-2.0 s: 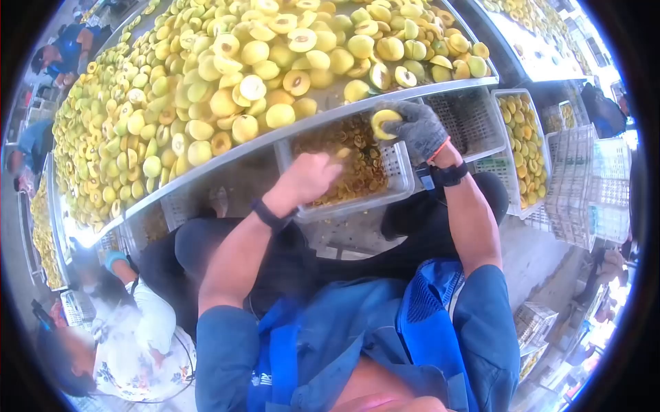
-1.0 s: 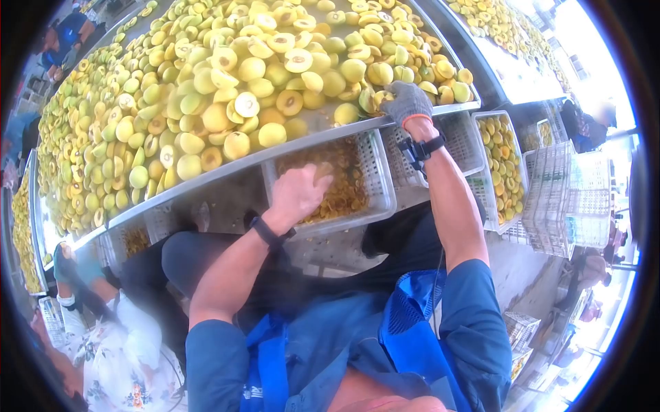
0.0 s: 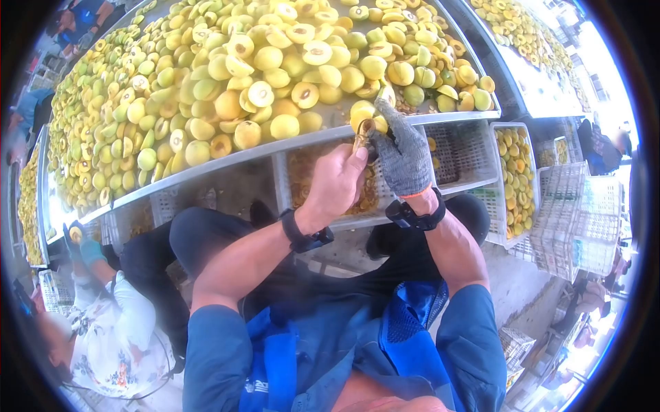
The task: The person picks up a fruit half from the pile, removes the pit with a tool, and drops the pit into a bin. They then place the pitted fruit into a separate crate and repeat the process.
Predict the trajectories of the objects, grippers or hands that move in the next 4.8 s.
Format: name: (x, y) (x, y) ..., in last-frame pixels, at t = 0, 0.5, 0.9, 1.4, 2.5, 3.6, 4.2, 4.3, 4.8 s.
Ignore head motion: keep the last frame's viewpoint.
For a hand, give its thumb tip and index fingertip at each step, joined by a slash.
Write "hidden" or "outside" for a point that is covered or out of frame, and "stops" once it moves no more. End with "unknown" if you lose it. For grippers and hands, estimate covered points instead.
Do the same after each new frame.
pitting tool with wooden handle: (360, 141) (361, 141) (364, 151) (363, 147) (357, 148) (353, 157) stops
yellow peach half: (371, 126) (368, 126) (373, 135) (370, 131) (364, 129) (362, 142) (358, 139) (356, 138) (359, 143)
left hand: (363, 148)/(362, 171) (364, 147)/(363, 173) (369, 157)/(363, 181) (365, 154)/(365, 175) (352, 142)/(364, 166) (359, 161)/(355, 185) stops
right hand: (377, 133)/(381, 103) (376, 140)/(380, 108) (382, 141)/(374, 114) (380, 141)/(376, 111) (370, 149)/(368, 114) (372, 146)/(367, 121) (368, 144)/(361, 125) stops

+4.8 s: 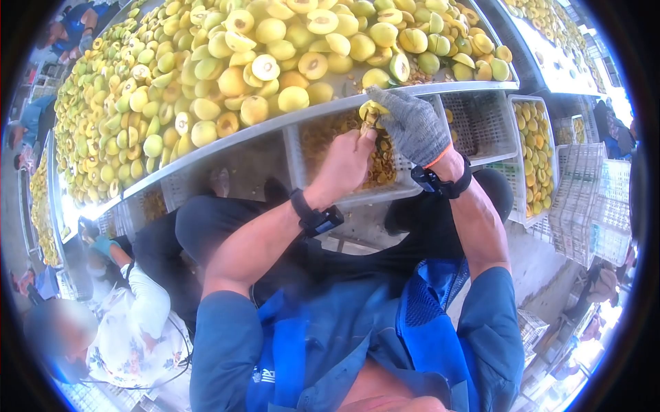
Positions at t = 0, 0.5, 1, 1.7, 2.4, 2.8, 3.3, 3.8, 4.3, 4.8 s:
pitting tool with wooden handle: (368, 124) (365, 129) (366, 117) (365, 121) (368, 129) (371, 140) (356, 130) (367, 133) (350, 154) (366, 156)
yellow peach half: (372, 111) (375, 111) (372, 104) (368, 104) (368, 115) (372, 118) (364, 117) (370, 121) (443, 121) hidden
left hand: (370, 132)/(368, 154) (373, 135)/(361, 152) (371, 123)/(372, 148) (367, 123)/(374, 149) (373, 131)/(376, 159) (368, 135)/(373, 163) (364, 134)/(352, 142) (371, 131)/(359, 159) (353, 165)/(333, 165) (365, 168)/(352, 164)
right hand: (384, 116)/(372, 89) (383, 111)/(378, 93) (382, 110)/(378, 88) (375, 119)/(376, 89) (376, 121)/(371, 104) (379, 124)/(371, 102) (374, 124)/(362, 102) (377, 126)/(365, 106) (444, 123)/(442, 107) (406, 69)/(398, 48)

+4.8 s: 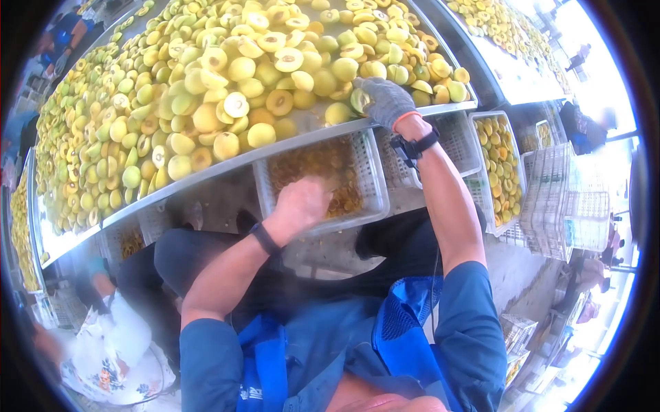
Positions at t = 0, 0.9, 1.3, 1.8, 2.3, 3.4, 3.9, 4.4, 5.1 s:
pitting tool with wooden handle: (330, 185) (333, 148) (331, 145) (332, 149) (340, 151) (342, 154) stops
greenish-yellow peach half: (361, 100) (346, 122) (342, 126) (343, 127) (346, 128) (349, 135) stops
left hand: (329, 197)/(318, 194) (335, 156)/(340, 175) (335, 152)/(345, 173) (340, 153)/(344, 175) (347, 154)/(351, 175) (349, 157)/(348, 180) stops
right hand: (365, 102)/(358, 82) (346, 131)/(348, 109) (345, 135)/(351, 107) (343, 136)/(348, 110) (350, 136)/(351, 111) (350, 139)/(349, 117) (352, 140)/(350, 116) (349, 144)/(347, 119) (349, 142)/(348, 124)

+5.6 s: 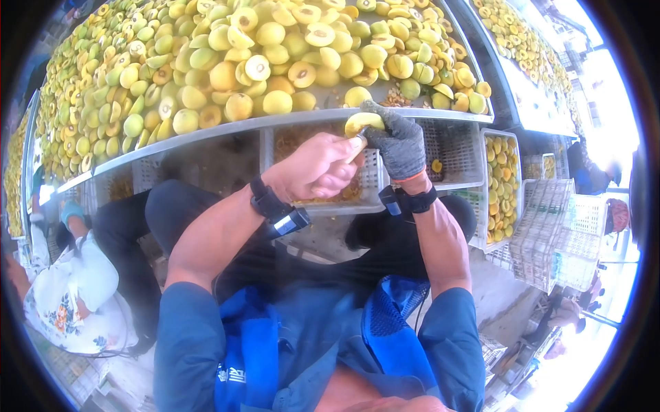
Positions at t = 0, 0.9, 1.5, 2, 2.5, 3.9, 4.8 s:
pitting tool with wooden handle: (356, 144) (352, 149) (352, 153) (329, 162) (338, 170) (329, 129) (330, 127)
greenish-yellow peach half: (364, 124) (361, 126) (366, 135) (423, 132) hidden hidden hidden
yellow peach half: (358, 98) (358, 98) (358, 98) (358, 98) (358, 98) (345, 111) (343, 113)
left hand: (358, 141)/(358, 165) (353, 144)/(355, 168) (346, 155)/(338, 179) (326, 165)/(307, 163) (334, 184)/(319, 180) (332, 138)/(324, 145) (335, 135)/(332, 145)
right hand: (367, 132)/(365, 109) (367, 133)/(361, 116) (362, 147)/(360, 122) (427, 125)/(429, 118) (383, 98)/(392, 91) (344, 129)/(352, 82) (341, 129)/(351, 84)

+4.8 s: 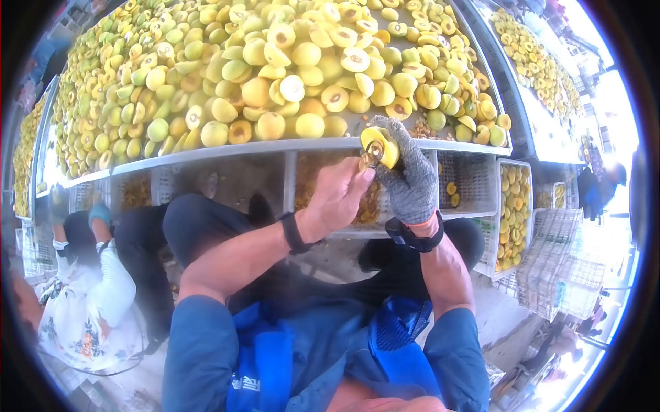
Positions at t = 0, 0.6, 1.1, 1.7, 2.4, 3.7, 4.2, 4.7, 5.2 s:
pitting tool with wooden handle: (367, 161) (376, 174) (381, 175) (383, 173) (390, 177) (381, 168) (377, 173) (355, 179) (355, 195)
yellow peach half: (379, 147) (392, 155) (398, 162) (395, 161) (401, 165) (388, 160) (383, 160) (406, 162) (449, 193)
left hand: (372, 170)/(366, 177) (386, 180)/(376, 198) (389, 184)/(370, 192) (387, 187)/(375, 200) (391, 179)/(378, 204) (382, 169)/(359, 188) (374, 169)/(354, 193) (347, 187)/(320, 190) (354, 204)/(330, 199)
right hand: (377, 164)/(391, 121) (394, 166)/(394, 129) (399, 169)/(396, 134) (399, 176)/(398, 138) (397, 172)/(396, 140) (390, 169)/(391, 141) (377, 169)/(385, 141) (421, 157)/(409, 143) (465, 157)/(472, 148)

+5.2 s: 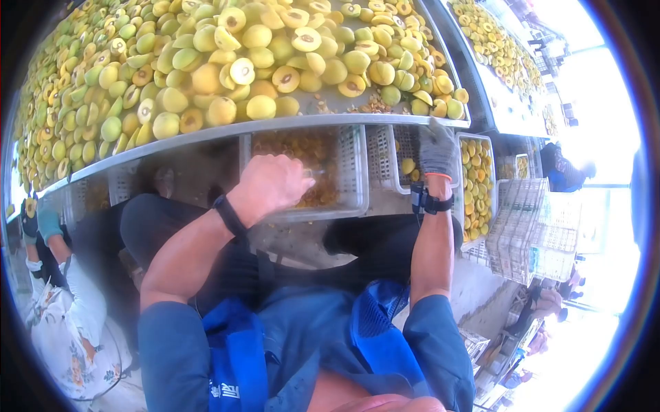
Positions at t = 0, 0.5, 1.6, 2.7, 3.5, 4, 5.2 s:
pitting tool with wooden handle: (311, 173) (303, 170) (320, 132) (343, 165) (353, 167) (343, 164) (314, 133)
yellow peach half: (352, 85) (352, 82) (330, 120) (349, 162) (353, 157) (349, 138) hidden
left hand: (311, 182)/(287, 180) (303, 182)/(282, 178) (323, 143)/(309, 151) (345, 168)/(334, 189) (350, 167)/(345, 195) (337, 148)/(343, 184) (313, 141)/(308, 163)
right hand: (422, 129)/(430, 120) (346, 86)/(360, 79) (336, 127)/(336, 100) (345, 151)/(331, 137) (349, 157)/(351, 126) (363, 131)/(353, 112) (328, 94)/(336, 83)

